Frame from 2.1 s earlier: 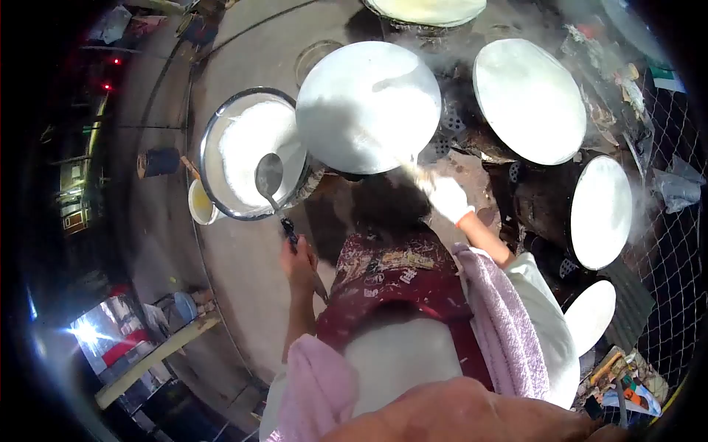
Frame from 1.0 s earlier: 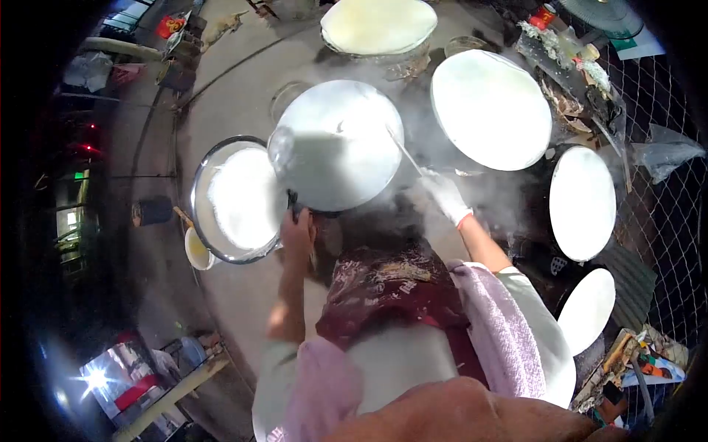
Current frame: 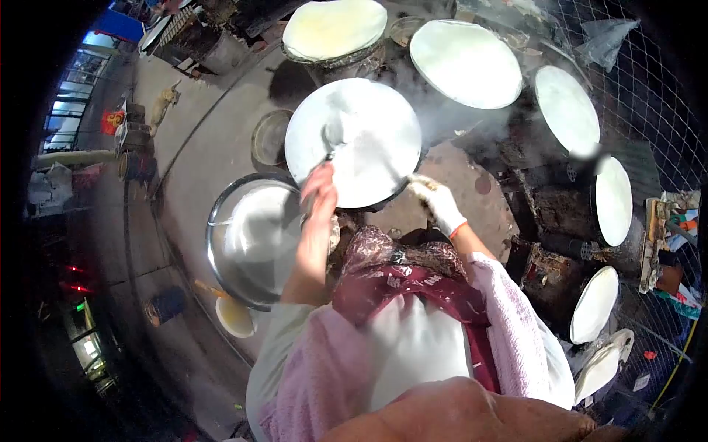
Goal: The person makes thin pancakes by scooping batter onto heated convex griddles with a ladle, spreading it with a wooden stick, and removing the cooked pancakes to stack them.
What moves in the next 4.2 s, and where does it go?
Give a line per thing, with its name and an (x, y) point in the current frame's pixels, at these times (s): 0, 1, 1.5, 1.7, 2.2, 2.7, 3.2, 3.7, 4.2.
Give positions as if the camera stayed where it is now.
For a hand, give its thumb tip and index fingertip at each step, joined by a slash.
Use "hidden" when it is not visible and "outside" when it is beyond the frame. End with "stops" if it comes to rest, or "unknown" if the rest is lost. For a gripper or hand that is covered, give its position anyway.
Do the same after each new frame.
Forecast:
metal ladle with blue handle: (331, 155) (515, 233) (608, 284) (616, 281) (631, 271) (635, 310) (625, 335) (599, 322) (632, 280)
long flat wooden stick: (407, 181) (554, 269) (593, 282) (595, 276) (658, 332) (588, 421) (587, 408) (593, 356) (593, 333)
thin round pancake: (594, 304) (594, 304) (594, 304) (595, 305) (625, 324) (606, 372) (595, 371) stops
left hand: (316, 169)/(320, 168) (497, 230)/(502, 245) (603, 283)/(599, 294) (613, 280)/(609, 290) (629, 267)/(625, 275) (634, 306)/(629, 314) (626, 331)/(619, 336) (591, 324)/(593, 317) (623, 282)/(622, 279)
right hand: (414, 187)/(410, 181) (527, 302)/(531, 302) (583, 299)/(593, 297) (585, 299)/(594, 294) (645, 340)/(648, 342) (592, 404)/(588, 408) (582, 397)/(579, 402) (577, 358)/(576, 364) (580, 335)/(578, 337)

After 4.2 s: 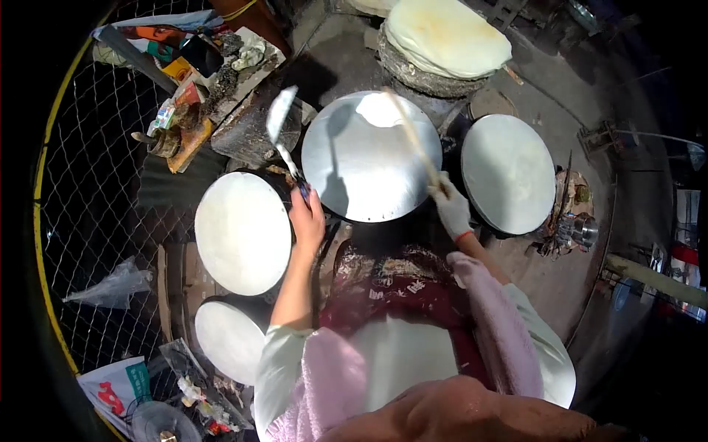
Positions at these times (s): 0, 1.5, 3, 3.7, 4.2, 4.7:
metal ladle with blue handle: (290, 162) (312, 239) (377, 242) (286, 303) (313, 295) (332, 289)
long flat wooden stick: (415, 141) (369, 152) (413, 156) (392, 200) (377, 196) (405, 174)
left hand: (312, 191)/(308, 189) (338, 263)/(337, 266) (377, 276)/(372, 269) (311, 325)/(311, 325) (341, 315)/(341, 316) (364, 309)/(363, 308)
right hand: (433, 188)/(436, 178) (426, 167)/(418, 164) (448, 209)/(442, 211) (395, 229)/(399, 237) (421, 229)/(427, 229) (442, 208)/(447, 195)

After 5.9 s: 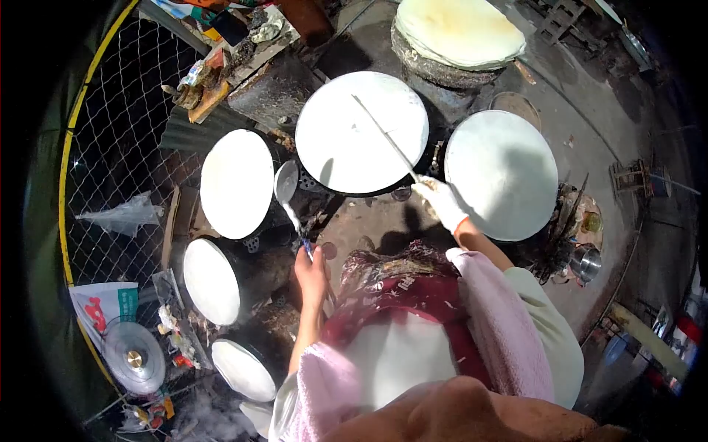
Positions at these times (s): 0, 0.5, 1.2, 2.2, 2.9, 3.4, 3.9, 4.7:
metal ladle with blue handle: (295, 221) (341, 134) (311, 183) (301, 347) (311, 346) (306, 378) (300, 420) outside
long flat wooden stick: (389, 141) (406, 152) (383, 131) (351, 251) (363, 226) (324, 292) (270, 315) (210, 350)
left hand: (318, 245)/(320, 249) (348, 145)/(348, 150) (301, 209)/(309, 211) (314, 362)/(316, 356) (322, 361)/(324, 354) (321, 390)/(324, 384) (314, 425)/(315, 420) outside/(344, 438)
right hand: (419, 185)/(418, 183) (410, 213)/(411, 208) (409, 186)/(408, 181) (377, 237)/(375, 232) (384, 206)/(386, 203) (354, 276)/(348, 269) (311, 312)/(306, 301) (224, 356)/(224, 348)

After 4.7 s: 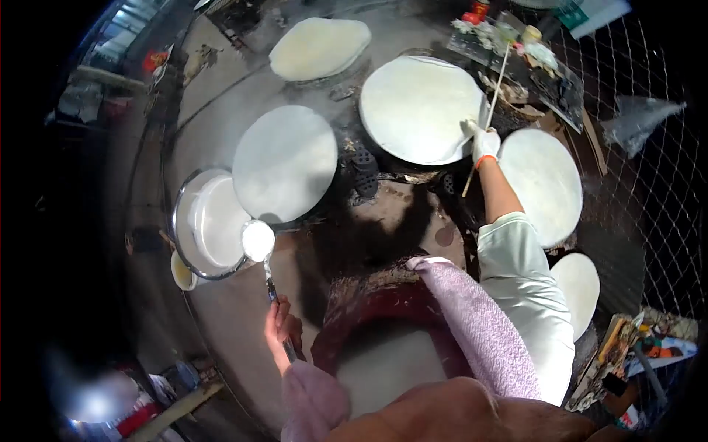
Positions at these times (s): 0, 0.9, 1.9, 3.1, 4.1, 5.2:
metal ladle with blue handle: (268, 276) (213, 245) (207, 251) (238, 254) (133, 232) (432, 95)
long flat wooden stick: (491, 110) outside (270, 87) (250, 260) (293, 209) (481, 124)
thin round pancake: (423, 110) (375, 29) (315, 50) stops
left hand: (269, 303)/(279, 297) (217, 263)/(223, 257) (211, 263)/(219, 259) (240, 264)/(245, 268) (142, 248)/(151, 250) (437, 112)/(432, 119)
right hand: (469, 123)/(477, 127) outside (304, 71)/(294, 70) (284, 298)/(291, 287) (307, 273)/(317, 257) (476, 169)/(489, 164)

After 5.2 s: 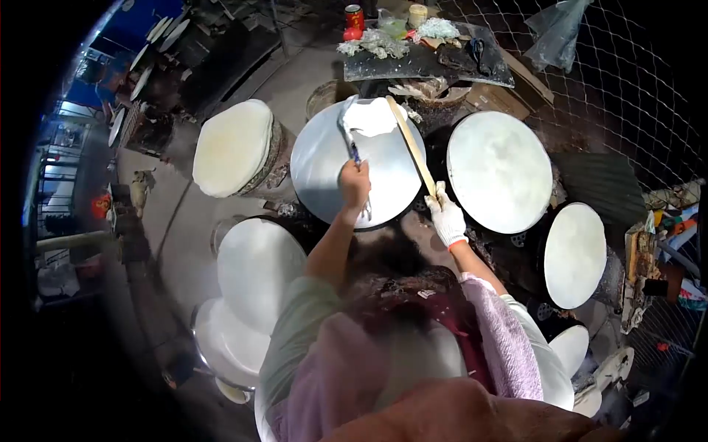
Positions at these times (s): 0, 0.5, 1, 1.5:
metal ladle with blue handle: (353, 149) (292, 182) (268, 215) (269, 229)
long flat wooden stick: (413, 149) (380, 164) (355, 153) (368, 141)
left hand: (366, 163)/(365, 172) (304, 210)/(303, 206) (293, 242)/(296, 248) (296, 250)/(300, 252)
right hand: (428, 198)/(439, 183) (395, 197)/(395, 194) (395, 191)/(394, 190) (412, 166)/(409, 158)

